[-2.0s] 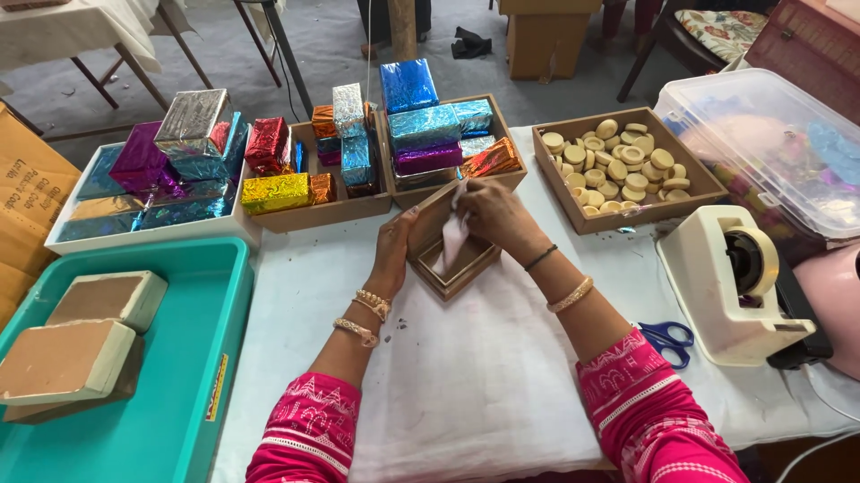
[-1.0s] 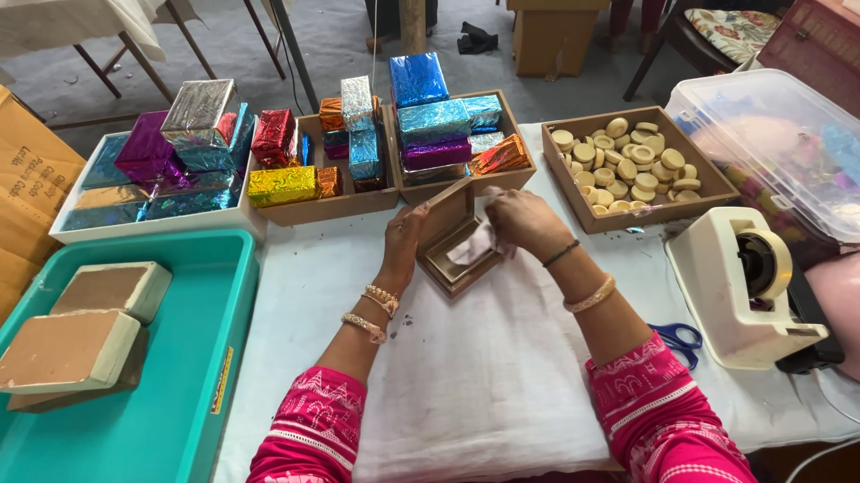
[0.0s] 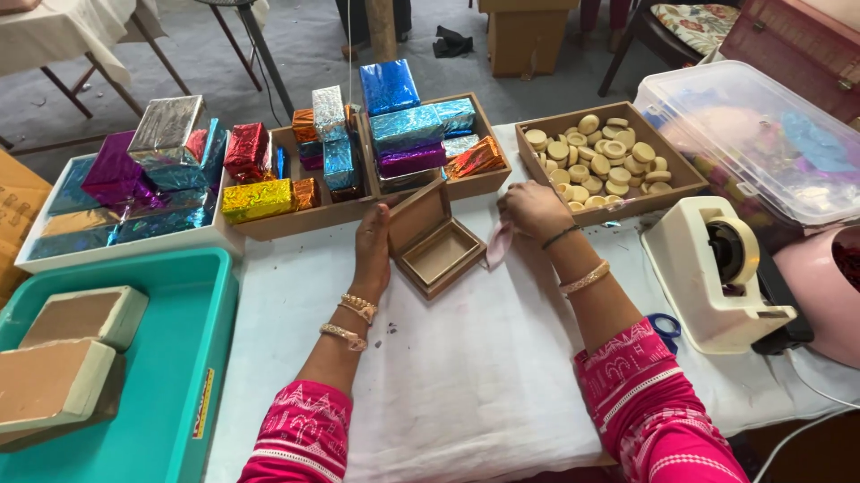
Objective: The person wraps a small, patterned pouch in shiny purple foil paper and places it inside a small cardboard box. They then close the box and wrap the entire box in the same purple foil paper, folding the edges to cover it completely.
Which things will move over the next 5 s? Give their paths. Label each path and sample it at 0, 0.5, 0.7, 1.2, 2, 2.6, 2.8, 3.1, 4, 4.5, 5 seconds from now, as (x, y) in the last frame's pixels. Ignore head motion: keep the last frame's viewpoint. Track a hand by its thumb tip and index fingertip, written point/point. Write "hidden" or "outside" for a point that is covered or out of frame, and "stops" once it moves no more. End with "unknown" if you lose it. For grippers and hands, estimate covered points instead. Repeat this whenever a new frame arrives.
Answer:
small brown hinged box: (433, 241) (438, 242) (438, 242) (439, 240) (452, 236) stops
pale pink cloth: (499, 244) (535, 220) stops
clear plastic storage bin lid: (752, 137) (752, 137) (752, 137) (752, 137) (752, 137) (752, 137) (752, 137) (752, 137) (841, 69) (855, 56) (848, 66)
yellow and pink floral pouch: hidden hidden hidden hidden hidden hidden hidden hidden (810, 140) (810, 140) (770, 142)
left hand: (382, 209)/(397, 200) (407, 219)/(403, 199) (404, 218)/(402, 202) (399, 218)/(398, 204) (443, 242)/(446, 241) (477, 268)/(479, 259) (484, 271)/(488, 264) (486, 275)/(493, 265) (735, 203)/(744, 185) (776, 200)/(789, 184) (717, 170)/(722, 154)
right hand: (506, 219)/(504, 212) (587, 177)/(601, 165) (585, 193)/(589, 174) (591, 192)/(596, 172) (585, 170)/(601, 165) (611, 137)/(618, 135) (621, 117)/(633, 114) (727, 186)/(736, 140) (835, 125)/(856, 104) (835, 113)/outside (787, 115)/(794, 102)

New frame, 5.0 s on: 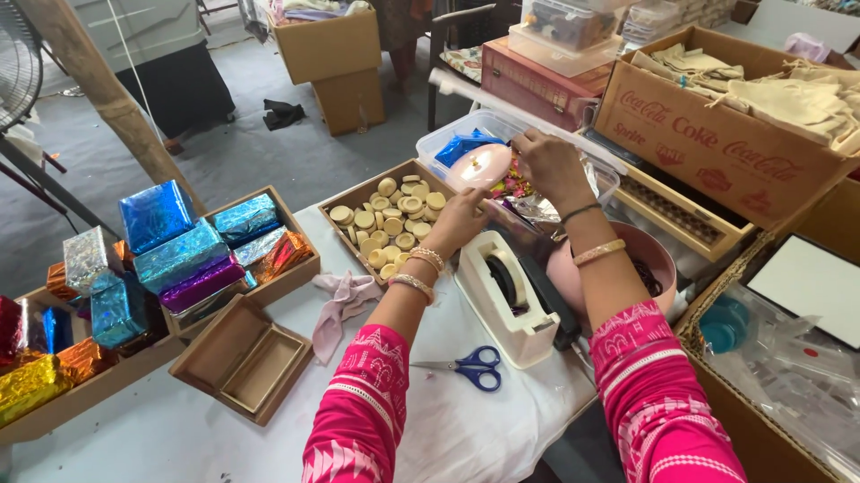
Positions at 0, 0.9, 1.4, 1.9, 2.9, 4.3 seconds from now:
clear plastic storage bin lid: (527, 121) (534, 115) (530, 120) (521, 141) (498, 177) (498, 177)
yellow and pink floral pouch: (515, 180) (517, 164) (509, 156) (445, 176) (278, 339) (284, 342)
left hand: (490, 210)/(490, 194) (492, 194)/(489, 179) (501, 176)/(495, 158) (451, 186)/(445, 168) (248, 341)/(254, 318) (257, 351)/(246, 327)
right hand: (517, 157)/(516, 146) (537, 127)/(540, 143) (524, 124)/(515, 127) (509, 206)/(508, 189) (429, 170)/(423, 197) (299, 312)/(288, 309)

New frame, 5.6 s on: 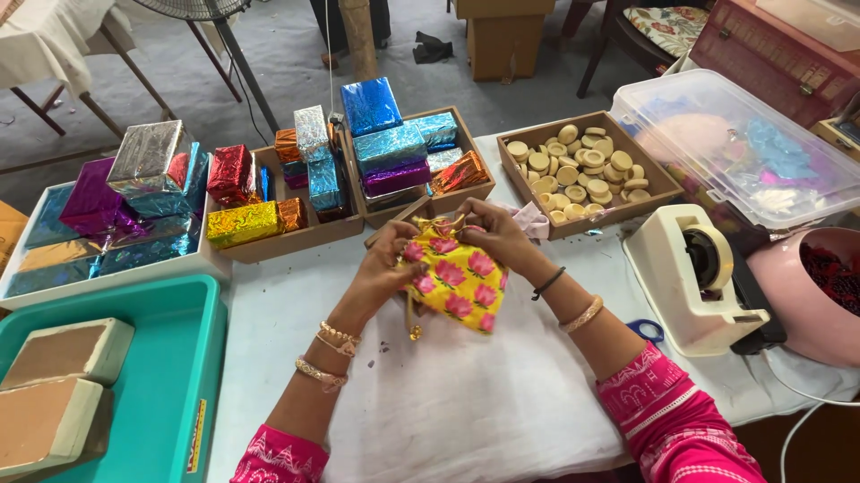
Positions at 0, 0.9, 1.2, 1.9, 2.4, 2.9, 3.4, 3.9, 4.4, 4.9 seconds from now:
yellow and pink floral pouch: (456, 279) (456, 306) (461, 302) (471, 284) (471, 277) (472, 279) (471, 280) (470, 278) (470, 273) (474, 280)
red and black cord: hidden hidden hidden hidden hidden hidden (806, 233) outside (738, 144) (474, 239)
left hand: (428, 268)/(421, 236) (422, 262)/(431, 249) (433, 265)/(441, 248) (466, 280)/(460, 261) (463, 296)/(472, 278) (465, 300)/(469, 285) (467, 300)/(470, 287) (467, 299)/(468, 285) (466, 295)/(471, 280) (468, 293)/(473, 279)
right hand: (456, 237)/(458, 225) (442, 256)/(447, 256) (450, 246)/(453, 251) (461, 225)/(462, 234) (546, 197)/(548, 186) (817, 215)/(839, 211) (792, 225)/(798, 218) outside (775, 96)/(756, 122) (487, 176)/(482, 193)

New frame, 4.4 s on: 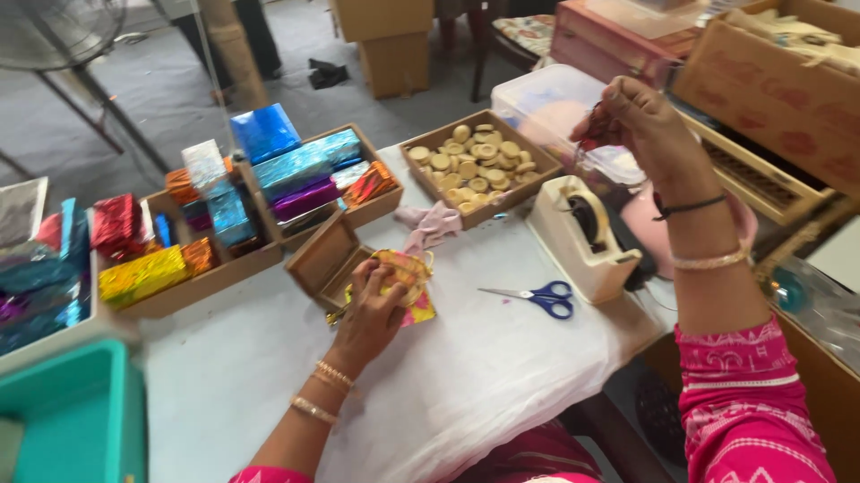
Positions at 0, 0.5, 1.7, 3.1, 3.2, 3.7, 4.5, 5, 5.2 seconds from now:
yellow and pink floral pouch: (402, 284) (406, 290) (380, 290) (374, 275) (373, 280) (376, 293) (366, 296) (374, 284) (361, 284)
red and black cord: (594, 131) (394, 251) hidden hidden hidden hidden hidden hidden hidden
left hand: (402, 306)/(404, 291) (403, 304)/(405, 289) (371, 275)/(346, 248) (315, 256)/(311, 248) (323, 257)/(319, 249) (364, 273)/(354, 256) (346, 267)/(333, 251) stops
right hand: (609, 90)/(603, 112) (394, 191)/(394, 207) (382, 266)/(362, 235) (388, 239)/(385, 248) (384, 242)/(377, 250) (370, 256)/(373, 245) (360, 281)/(353, 252) (372, 268)/(364, 251) (360, 271)/(346, 250)

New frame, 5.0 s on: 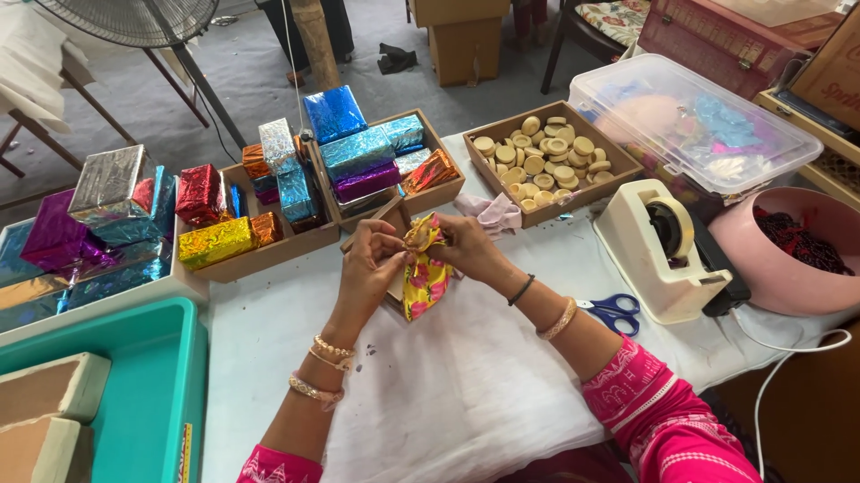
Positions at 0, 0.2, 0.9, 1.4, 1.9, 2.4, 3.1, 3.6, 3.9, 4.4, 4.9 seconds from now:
yellow and pink floral pouch: (423, 271) (411, 270) (403, 228) (402, 261) (399, 265) (389, 277) (396, 263) (401, 258) (406, 258) (407, 269) (393, 274)
left hand: (404, 253)/(392, 232) (404, 251)/(390, 237) (393, 253)/(379, 227) (393, 287)/(396, 274) (390, 284)/(394, 274) (389, 285)/(385, 261) (391, 269)/(387, 251) (415, 290)/(406, 274) (400, 283)/(400, 273) (408, 282)/(404, 271) (380, 288)/(385, 286)
right hand: (423, 255)/(417, 237) (412, 256)/(400, 234) (399, 221)/(397, 202) (404, 261)/(390, 240) (403, 253)/(398, 239) (395, 274)/(382, 249) (393, 270)/(387, 250) (416, 247)/(405, 236) (414, 249)/(404, 241) (399, 256)/(400, 245) (399, 269)/(397, 259)

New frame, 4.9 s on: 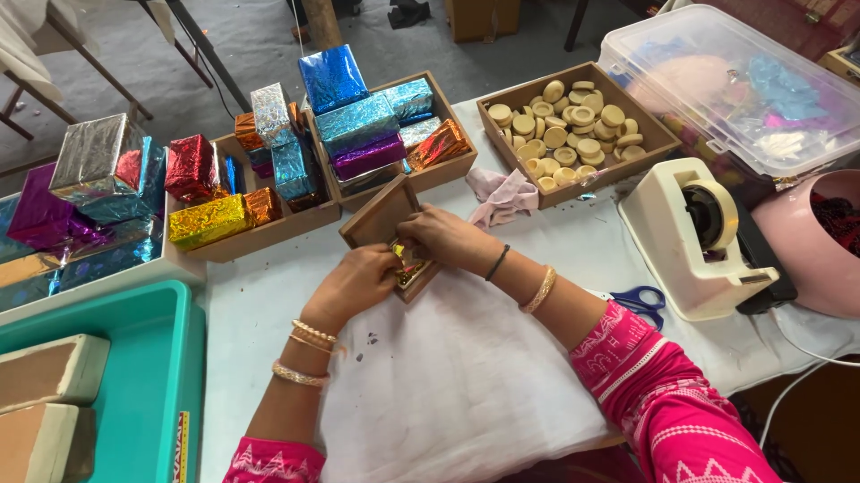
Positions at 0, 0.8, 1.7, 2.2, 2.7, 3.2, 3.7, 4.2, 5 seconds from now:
small brown hinged box: (394, 231) (394, 231) (422, 247) (424, 245) (427, 243) (430, 239) (431, 240) (414, 245) (424, 248)
pale pink cloth: (503, 197) (503, 197) (503, 197) (503, 197) (503, 197) (503, 197) (503, 197) (513, 212) (505, 198)
yellow and pink floral pouch: (406, 258) (399, 252) (416, 252) (429, 249) hidden hidden hidden hidden hidden
left hand: (393, 272)/(398, 270) (401, 283)/(398, 282) (413, 258)/(389, 235) (410, 253)/(394, 240) (408, 260)/(413, 246) (439, 271)/(422, 233) (429, 284)/(432, 231) (399, 277)/(415, 233) (401, 278)/(410, 232)
right hand: (412, 252)/(410, 241) (410, 260)/(409, 244) (444, 263)/(422, 251) (462, 254)/(432, 245) (453, 220)/(462, 221) (443, 223)/(453, 221) (449, 238)/(451, 221) (482, 210)/(487, 190) (693, 145)/(684, 108)

